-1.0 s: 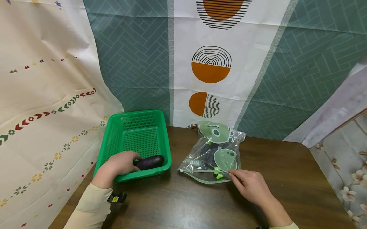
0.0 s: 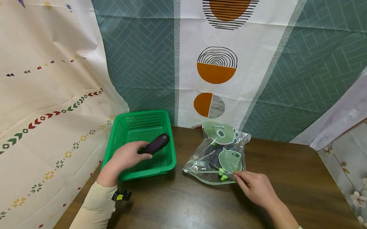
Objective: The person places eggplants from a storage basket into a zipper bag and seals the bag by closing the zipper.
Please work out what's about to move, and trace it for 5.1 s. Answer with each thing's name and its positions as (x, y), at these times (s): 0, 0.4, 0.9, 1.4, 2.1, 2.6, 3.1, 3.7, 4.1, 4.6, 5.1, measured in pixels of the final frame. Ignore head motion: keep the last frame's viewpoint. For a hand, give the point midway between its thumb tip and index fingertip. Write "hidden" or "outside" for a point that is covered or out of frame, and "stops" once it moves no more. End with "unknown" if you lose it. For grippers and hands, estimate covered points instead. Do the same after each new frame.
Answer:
dark purple eggplant: (154, 146) (154, 137) (154, 133) (154, 133) (166, 135) (177, 139) (189, 148) (199, 157) (203, 162) (207, 170) (207, 176)
left hand: (149, 151) (150, 143) (152, 138) (154, 137) (166, 140) (177, 145) (189, 155) (198, 163) (201, 167) (205, 177) (203, 181)

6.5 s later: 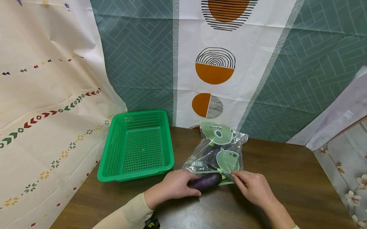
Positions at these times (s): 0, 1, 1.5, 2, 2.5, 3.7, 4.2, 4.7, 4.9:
dark purple eggplant: (204, 183) (200, 180) (198, 174) (199, 173) (199, 173) (202, 169) (203, 167) (205, 164) (205, 163)
left hand: (199, 189) (192, 191) (190, 186) (192, 184) (192, 191) (193, 193) (194, 191) stops

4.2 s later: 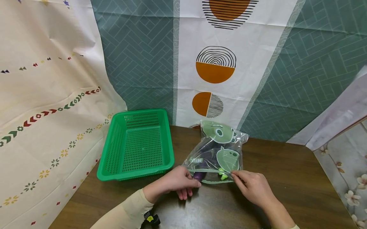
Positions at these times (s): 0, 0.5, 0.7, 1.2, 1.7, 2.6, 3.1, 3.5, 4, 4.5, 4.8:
dark purple eggplant: (203, 166) (205, 163) (205, 162) (206, 160) (208, 159) (210, 157) (213, 156) stops
left hand: (194, 190) (196, 189) (196, 188) (197, 186) (197, 184) (202, 180) (201, 178) (196, 183) (189, 180) (194, 166) (195, 169)
right hand: (230, 176) (231, 176) (231, 176) (231, 176) (231, 176) (231, 176) (231, 176) (232, 172) (237, 168) (240, 167) (242, 167)

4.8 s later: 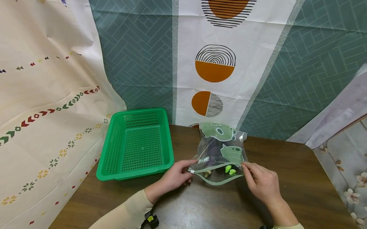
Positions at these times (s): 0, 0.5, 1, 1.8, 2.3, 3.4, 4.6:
right hand: (241, 166) (244, 165) (245, 167) (236, 170) (205, 177) (194, 172) (197, 172)

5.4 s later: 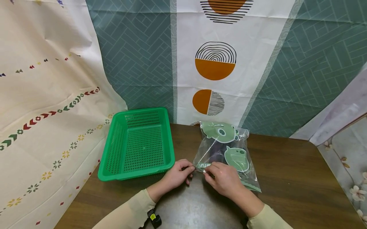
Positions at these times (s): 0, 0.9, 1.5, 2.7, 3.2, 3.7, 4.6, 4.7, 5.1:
right hand: (204, 173) (209, 176) (214, 177) (224, 180) (228, 182) (237, 183) (245, 184) (246, 184) (249, 184)

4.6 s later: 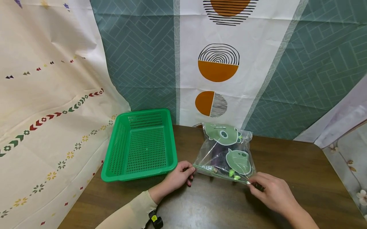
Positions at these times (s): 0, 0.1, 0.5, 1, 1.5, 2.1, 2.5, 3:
right hand: (248, 187) (249, 187) (252, 187) (255, 187) (258, 187) (259, 187) (260, 189) (260, 191)

